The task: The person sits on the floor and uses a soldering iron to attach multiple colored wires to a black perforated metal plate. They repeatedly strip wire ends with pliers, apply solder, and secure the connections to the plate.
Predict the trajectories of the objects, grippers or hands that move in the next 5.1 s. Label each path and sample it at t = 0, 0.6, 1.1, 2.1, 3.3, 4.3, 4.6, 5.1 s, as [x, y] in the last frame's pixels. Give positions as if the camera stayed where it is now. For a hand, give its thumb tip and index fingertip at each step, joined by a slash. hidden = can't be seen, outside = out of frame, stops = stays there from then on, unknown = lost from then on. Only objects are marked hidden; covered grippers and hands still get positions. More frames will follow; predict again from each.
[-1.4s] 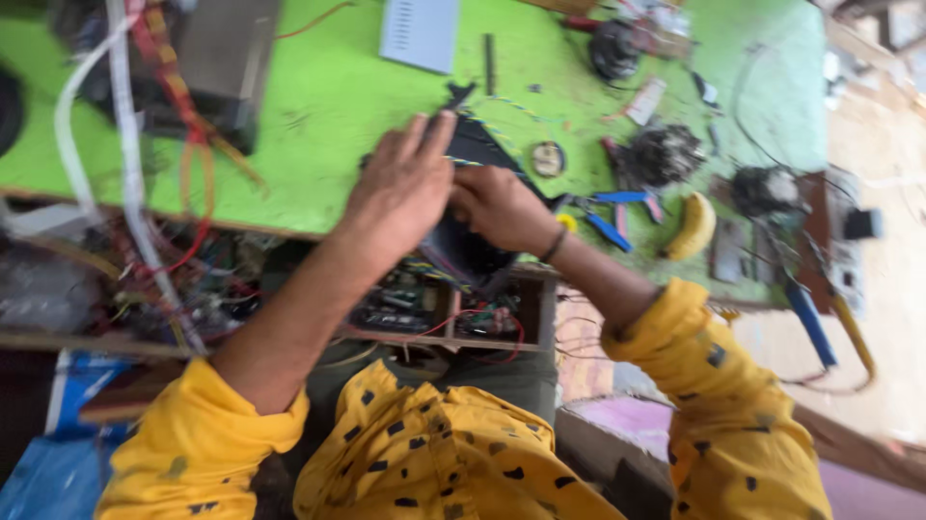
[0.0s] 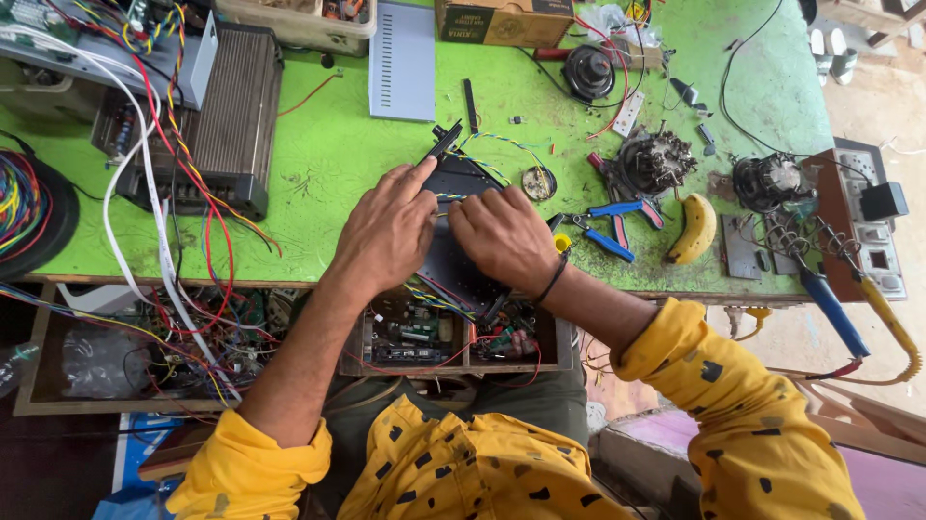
thin yellow and dark wire strands: hidden hidden [449, 226] [459, 220] [451, 241] [471, 249] [451, 249] [471, 245]
left hand: [427, 219]/[422, 213] [426, 223]/[428, 225] [436, 224]/[433, 223] [448, 226]/[449, 215] [438, 240]/[427, 237] [431, 246]/[438, 253] [431, 251]/[435, 256] [452, 243]/[449, 238]
right hand: [461, 236]/[459, 218] [464, 251]/[467, 239] [458, 244]/[462, 223] [467, 219]/[471, 222] [468, 240]/[480, 267] [479, 241]/[484, 241] [469, 264]/[455, 239] [488, 239]/[496, 266]

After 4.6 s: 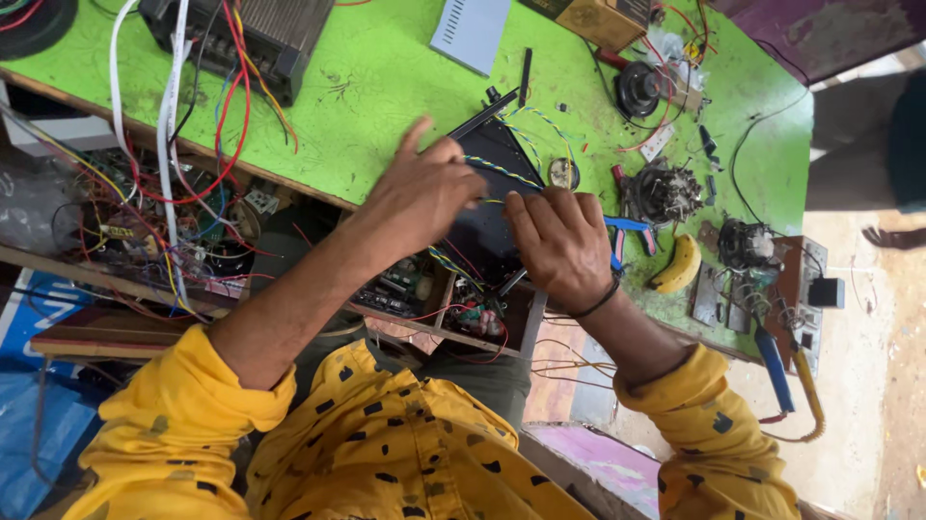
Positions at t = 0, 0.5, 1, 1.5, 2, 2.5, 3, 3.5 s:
thin yellow and dark wire strands: [493, 201] [506, 206] [528, 210] [506, 225] [516, 227] [512, 243] [509, 228] [519, 246]
left hand: [468, 198]/[469, 204] [491, 197]/[487, 191] [496, 200]/[490, 205] [494, 221]/[497, 221] [501, 221]/[503, 213] [491, 235]/[491, 229] [477, 231]/[475, 221] [500, 242]/[496, 246]
right hand: [510, 220]/[509, 190] [524, 205]/[519, 235] [579, 220]/[587, 198] [523, 241]/[523, 221] [529, 216]/[522, 244] [524, 255]/[526, 259] [534, 241]/[537, 228] [524, 242]/[531, 264]

